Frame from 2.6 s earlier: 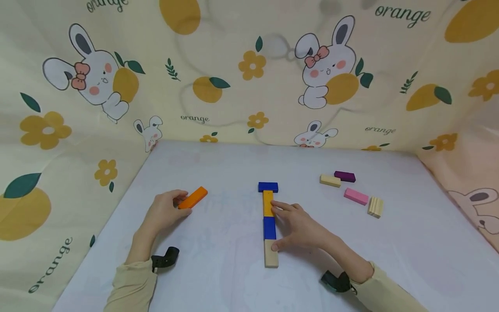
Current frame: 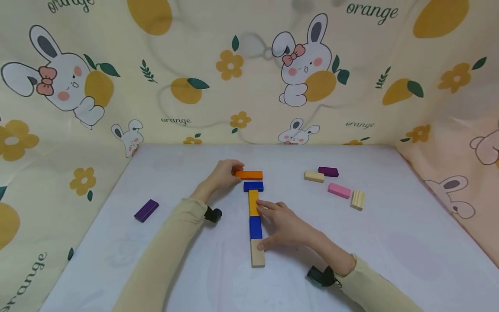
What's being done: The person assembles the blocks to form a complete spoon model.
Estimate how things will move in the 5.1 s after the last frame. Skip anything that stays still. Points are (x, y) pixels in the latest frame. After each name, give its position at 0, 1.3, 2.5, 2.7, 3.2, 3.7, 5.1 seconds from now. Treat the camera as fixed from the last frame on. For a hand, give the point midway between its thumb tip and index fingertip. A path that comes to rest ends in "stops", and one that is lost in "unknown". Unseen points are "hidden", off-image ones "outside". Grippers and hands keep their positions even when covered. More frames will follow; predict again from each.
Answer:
left hand: (248, 172) (251, 178) (250, 177) (245, 175) (172, 190) (146, 203) (151, 211)

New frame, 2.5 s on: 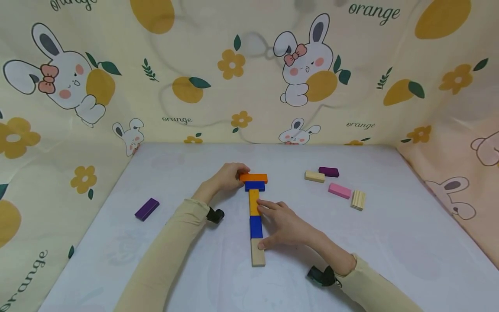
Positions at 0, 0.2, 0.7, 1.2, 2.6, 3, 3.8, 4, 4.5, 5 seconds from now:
purple block: (147, 209) (147, 209) (147, 209) (147, 209) (149, 210) (149, 210) (157, 192) (168, 183) (218, 169) (229, 161)
left hand: (251, 177) (246, 175) (173, 189) (147, 201) (151, 210) (155, 209) (163, 193) (174, 183) (223, 169) (234, 160)

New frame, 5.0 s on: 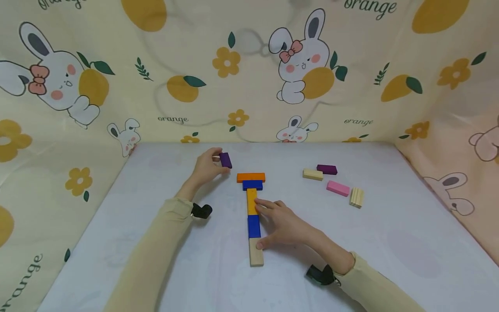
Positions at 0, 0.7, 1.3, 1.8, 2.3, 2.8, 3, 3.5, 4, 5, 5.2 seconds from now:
purple block: (225, 160) (231, 167) (237, 165) stops
left hand: (231, 159) (235, 165) (240, 165) (242, 166) (241, 165) (245, 174) (249, 189) (256, 204) (258, 208) unknown

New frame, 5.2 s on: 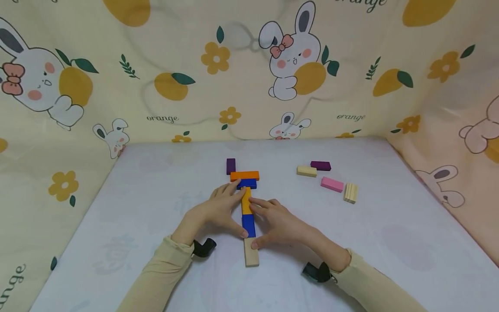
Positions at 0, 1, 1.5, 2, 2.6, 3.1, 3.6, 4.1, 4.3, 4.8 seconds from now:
striped natural wood block: (351, 193) (351, 193) (351, 193) (351, 193) (348, 192) (347, 192) (347, 194) (349, 185) (342, 177) (289, 175)
right hand: (253, 224) (295, 192) (337, 183) (354, 191) (355, 195) (354, 193) (354, 193) (358, 183) (349, 178) (298, 178)

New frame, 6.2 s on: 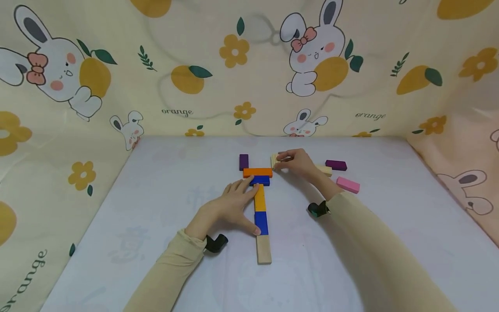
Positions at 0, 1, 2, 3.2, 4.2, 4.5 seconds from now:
right hand: (281, 163) (278, 162) (278, 161) (341, 166) (355, 180) (356, 182)

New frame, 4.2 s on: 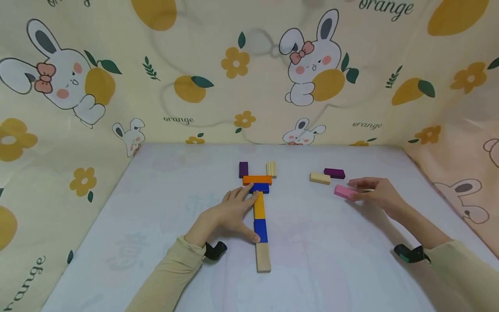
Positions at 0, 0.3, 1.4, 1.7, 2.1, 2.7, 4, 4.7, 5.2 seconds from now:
pink block: (346, 192) (347, 193) (346, 194) (342, 195) (327, 191) (284, 170) (259, 171) stops
right hand: (353, 187) (354, 189) (353, 196) (350, 195) (335, 190) (292, 171) (267, 171) stops

